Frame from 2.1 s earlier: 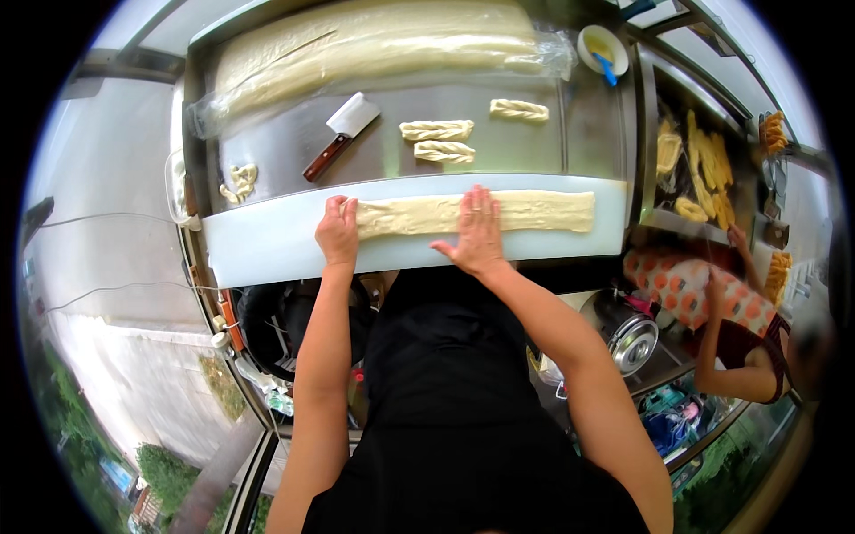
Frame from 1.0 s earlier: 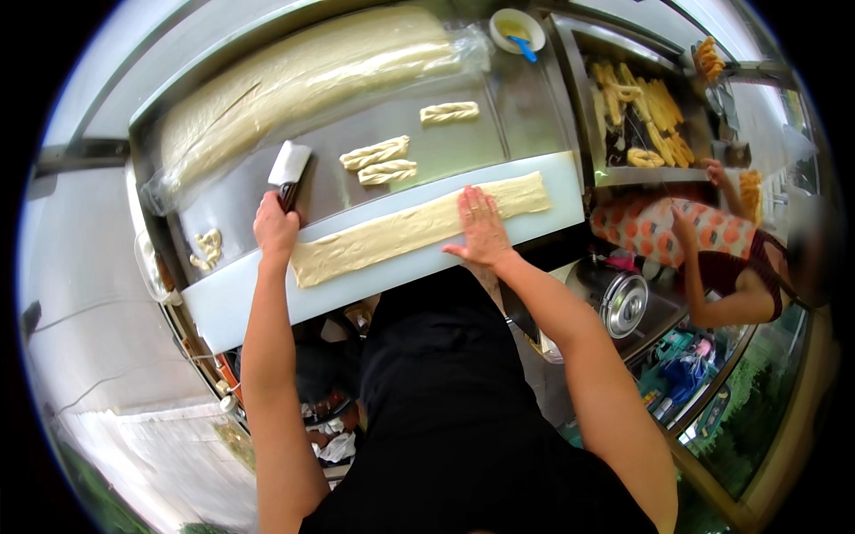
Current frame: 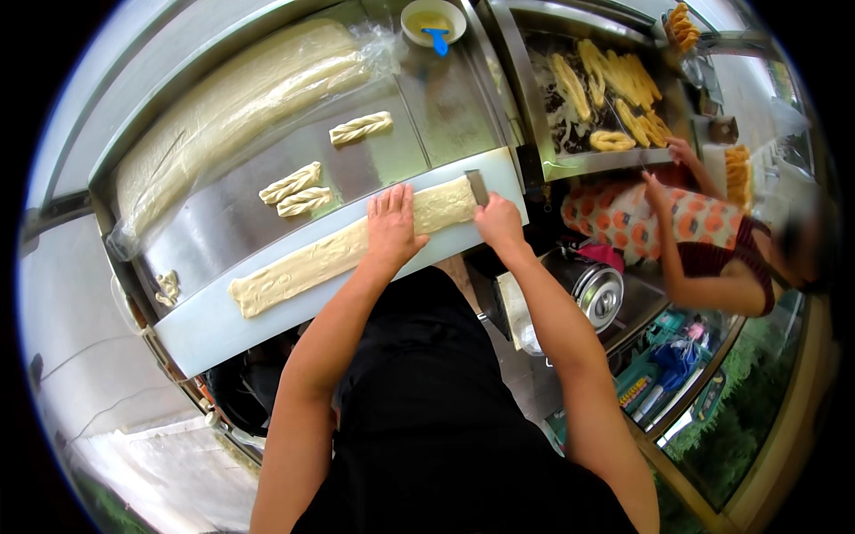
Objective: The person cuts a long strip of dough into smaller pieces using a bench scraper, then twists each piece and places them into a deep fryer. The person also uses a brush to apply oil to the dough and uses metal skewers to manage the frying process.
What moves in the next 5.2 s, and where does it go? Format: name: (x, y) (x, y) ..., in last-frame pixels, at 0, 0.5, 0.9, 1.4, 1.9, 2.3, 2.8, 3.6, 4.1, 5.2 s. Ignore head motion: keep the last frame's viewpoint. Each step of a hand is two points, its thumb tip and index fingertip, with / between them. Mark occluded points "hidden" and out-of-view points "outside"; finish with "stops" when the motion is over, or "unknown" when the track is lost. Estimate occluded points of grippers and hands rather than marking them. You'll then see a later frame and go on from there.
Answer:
small cleaver with wooden handle: (480, 192) (468, 208) (477, 215) (447, 191) (422, 189) (430, 220) (425, 226) (388, 234) (390, 244) (341, 233)
left hand: (424, 236)/(408, 185) (421, 236)/(407, 187) (417, 238)/(400, 189) (405, 241)/(388, 195) (398, 241)/(378, 195) (397, 241)/(375, 197) (377, 250)/(353, 207) (364, 260)/(334, 222) (246, 293)/(221, 281) (242, 290)/(223, 280)
right hand: (484, 203)/(490, 202) (467, 220)/(471, 224) (478, 228)/(483, 224) (454, 209)/(459, 206) (427, 206)/(434, 198) (431, 238)/(434, 232) (428, 241)/(435, 239) (391, 252)/(397, 246) (393, 263)/(399, 254) (345, 255)/(353, 250)

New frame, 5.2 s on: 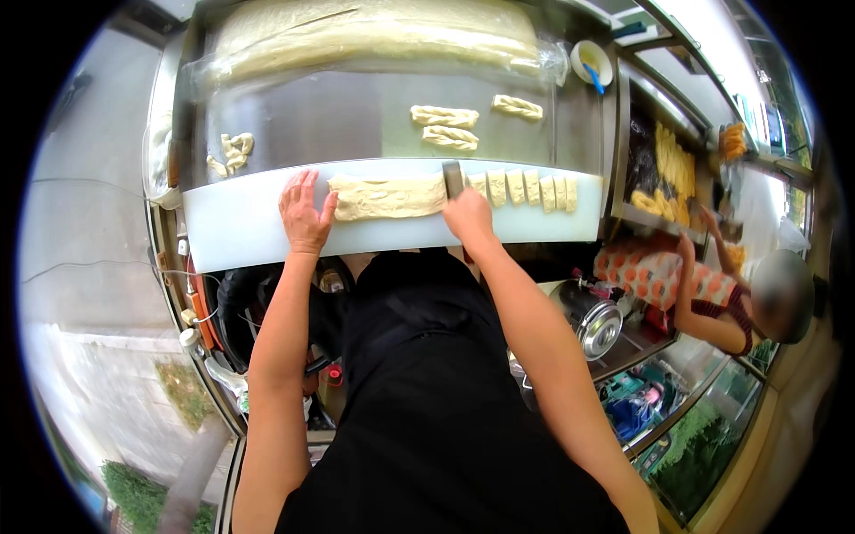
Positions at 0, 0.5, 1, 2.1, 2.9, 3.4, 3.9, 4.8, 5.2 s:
small cleaver with wooden handle: (454, 183) (430, 174) (414, 199) (387, 216) (356, 201) (370, 219) (513, 230) (580, 263) (589, 259)
left hand: (331, 191)/(314, 170) (334, 192)/(317, 172) (333, 192)/(317, 172) (329, 194)/(321, 175) (337, 198)/(327, 181) (314, 189)/(311, 187) (293, 159)/(280, 150) (574, 192)/(572, 186) (571, 190)/(571, 178)
right hand: (455, 204)/(458, 204) (430, 195)/(436, 193) (413, 214)/(420, 209) (382, 231)/(388, 223) (350, 216)/(361, 208) (370, 239)/(377, 237) (502, 241)/(503, 244) (573, 268)/(570, 270) (581, 262)/(578, 264)

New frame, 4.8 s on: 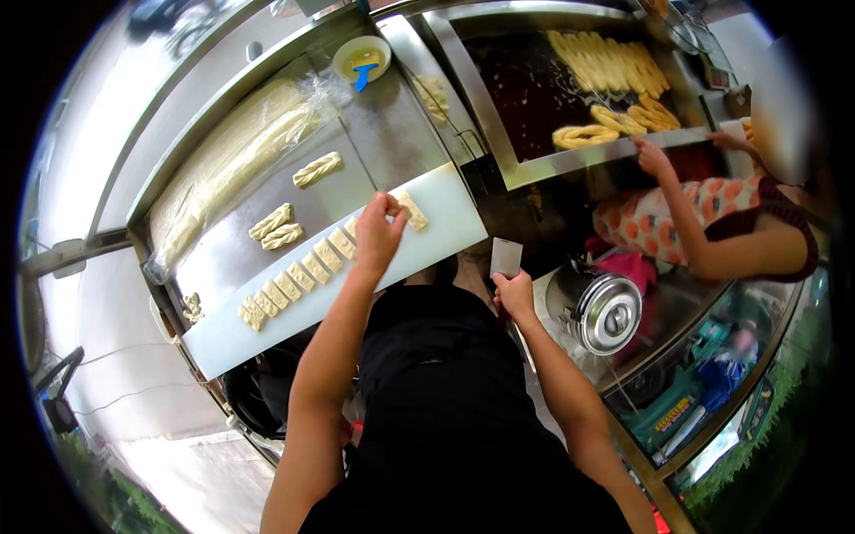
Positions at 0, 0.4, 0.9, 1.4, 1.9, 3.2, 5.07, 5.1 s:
small cleaver with wooden handle: (505, 263) (507, 252) (452, 231) (457, 232) (450, 220) (471, 251) (400, 243) (400, 243)
small cut dough piece: (413, 211) (422, 211) (425, 224) (422, 227) (437, 220) (427, 215) stops
small cut dough piece: (382, 229) (382, 229) (382, 229) (382, 229) (382, 229) (382, 229) (410, 235) (409, 235)
left hand: (402, 210)/(394, 208) (421, 201)/(410, 191) (416, 213)/(407, 211) (417, 210)/(407, 206) (424, 200)/(429, 196) (390, 191)/(387, 192) (394, 218)/(395, 215) (394, 217)/(394, 215)
right hand: (496, 274)/(498, 275) (498, 264)/(500, 267) (458, 247)/(462, 243) (462, 249)/(467, 247) (460, 235)/(466, 235) (477, 261)/(483, 261) (426, 249)/(429, 248) (425, 249)/(428, 248)

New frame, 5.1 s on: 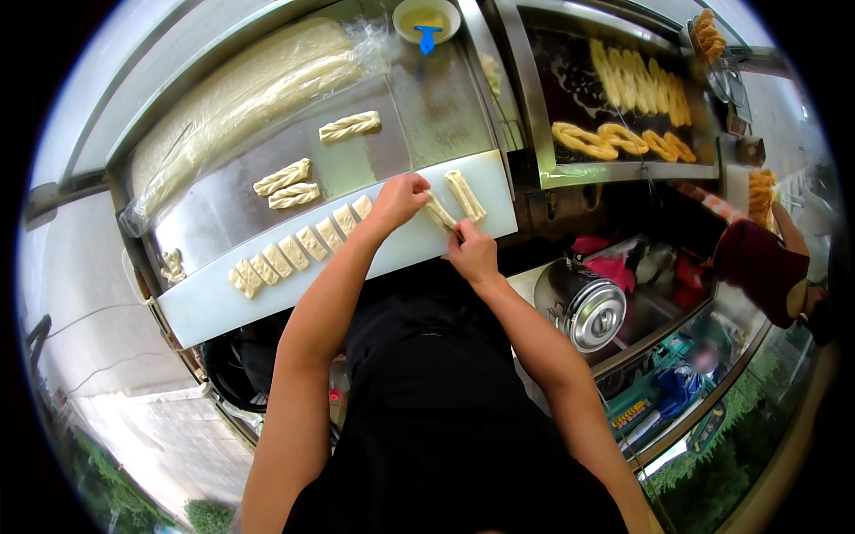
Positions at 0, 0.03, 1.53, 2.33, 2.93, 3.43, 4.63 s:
small cleaver with wooden handle: (452, 228) (451, 228) (219, 203) stops
thin metal skewer: hidden hidden hidden (517, 154) (544, 130) (534, 139) (571, 127)
fried dough loop: (623, 139) (623, 139) (623, 139) (623, 139) (623, 139) (623, 139) (671, 124)
pale fried dough loop: hidden hidden hidden (619, 76) (619, 76) (641, 81) (666, 89)
left hand: (426, 193)/(425, 189) (425, 193)/(424, 189) (233, 217)/(218, 202) (534, 147)/(529, 140) (508, 193)/(498, 197) (487, 181)/(469, 179) (547, 148)/(532, 148)
right hand: (454, 231)/(457, 231) (452, 231)/(455, 230) (518, 169)/(519, 178) (588, 185)/(598, 179) (627, 194)/(630, 190) (642, 181)/(641, 182) (650, 190)/(652, 186)

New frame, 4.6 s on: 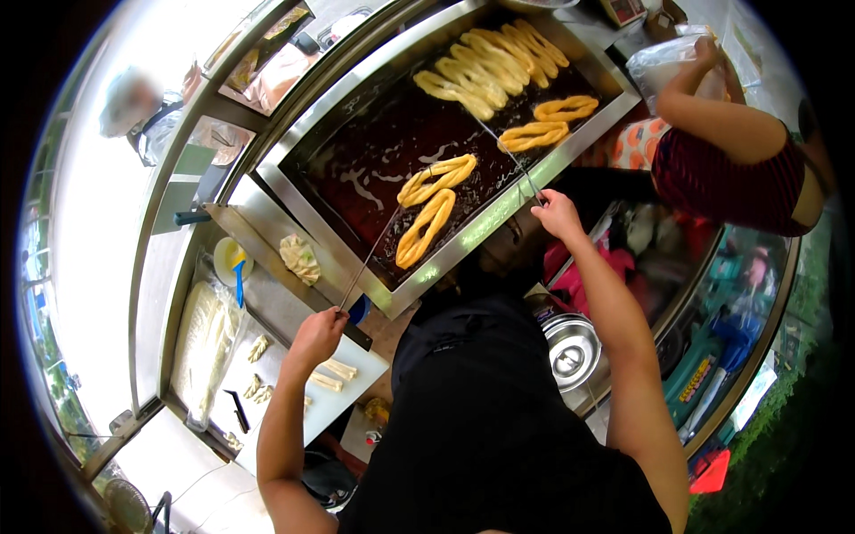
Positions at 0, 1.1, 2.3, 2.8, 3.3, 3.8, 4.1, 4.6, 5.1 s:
thin metal skewer: (369, 259) (468, 196) (506, 153) (461, 149) (439, 149) (422, 162) (447, 141) (452, 133) (470, 116)
metal skewer with dark handle: (513, 160) (538, 127) (568, 152) (593, 139) (553, 126) (548, 127) (544, 132) (541, 137) (570, 112)
fried dough loop: (425, 228) (443, 224) stops
fried dough loop: (437, 179) (426, 142) stops
fried dough loop: (533, 135) (533, 135) (554, 137) (548, 112) stops
fried dough loop: (565, 108) (565, 108) (565, 108) (582, 102) (595, 64) stops
pale fried dough loop: (452, 93) (480, 72) (498, 75) (498, 75) (498, 75) (485, 59) (492, 37) stops
pale fried dough loop: (470, 81) (470, 81) (470, 81) (470, 81) (470, 81) (470, 81) (475, 67) (527, 19) (527, 19)
pale fried dough loop: (486, 69) (486, 69) (486, 69) (486, 69) (486, 69) (486, 69) (486, 69) (479, 66) (452, 77)
left hand: (342, 318)/(341, 316) (435, 256)/(431, 259) (491, 190)/(486, 197) (467, 156)/(475, 169) (447, 181)/(454, 187) (432, 201)/(438, 207) (453, 177)/(457, 185) (456, 173)/(460, 180) (476, 159)/(483, 166)
right hand: (534, 209)/(540, 197) (554, 171)/(560, 160) (570, 241)/(574, 227) (580, 229)/(584, 221) (567, 196)/(571, 185) (568, 197)/(571, 186) (565, 199)/(568, 188) (560, 198)/(561, 187) (583, 188)/(586, 177)

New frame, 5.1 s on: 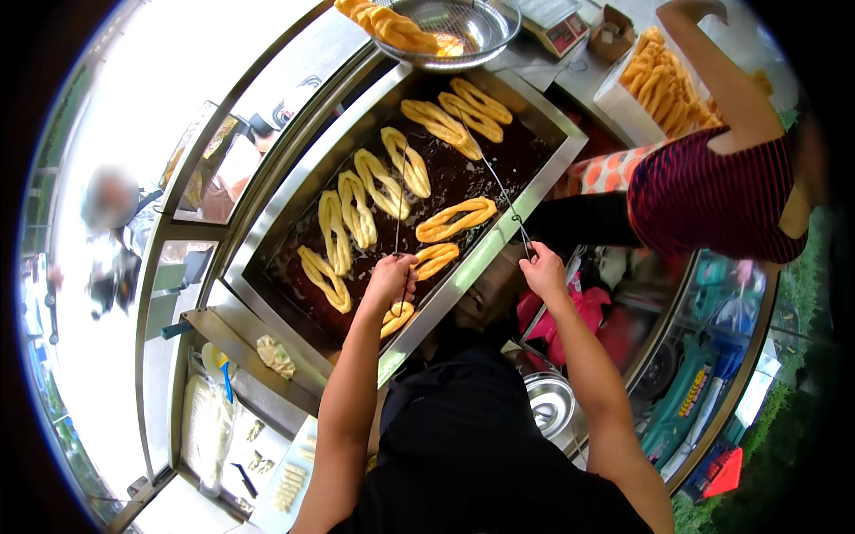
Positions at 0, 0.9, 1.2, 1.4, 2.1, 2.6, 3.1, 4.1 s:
thin metal skewer: (399, 214) (385, 224) (392, 232) (417, 218) (427, 207) (427, 206) (455, 168) (377, 267)
metal skewer with dark handle: (500, 187) (481, 219) (490, 200) (508, 201) (509, 202) (531, 184) (513, 199) (464, 237)
pale fried dough loop: (405, 162) (389, 176) (376, 190) stops
fried dough loop: (433, 121) (406, 141) (394, 154) stops
fried dough loop: (456, 136) (428, 149) (431, 148) (430, 143) (430, 143) (430, 143) (430, 143) (386, 165)
fried dough loop: (470, 117) (470, 117) (470, 117) (470, 117) (471, 123) (467, 126) (451, 125) (429, 132)
fried dough loop: (481, 100) (481, 100) (481, 100) (481, 100) (481, 100) (486, 104) (476, 123) (476, 123)
left hand: (409, 258)/(419, 262) (392, 269)/(404, 272) (399, 276)/(406, 282) (419, 270)/(418, 280) (431, 251)/(434, 258) (431, 238)/(443, 242) (462, 211)/(462, 222) (386, 304)/(388, 311)
right hand: (525, 261)/(529, 246) (517, 276)/(519, 260) (523, 279)/(528, 262) (532, 279)/(538, 264) (533, 277)/(538, 263) (549, 256)/(555, 242) (536, 273)/(542, 259) (500, 297)/(503, 280)

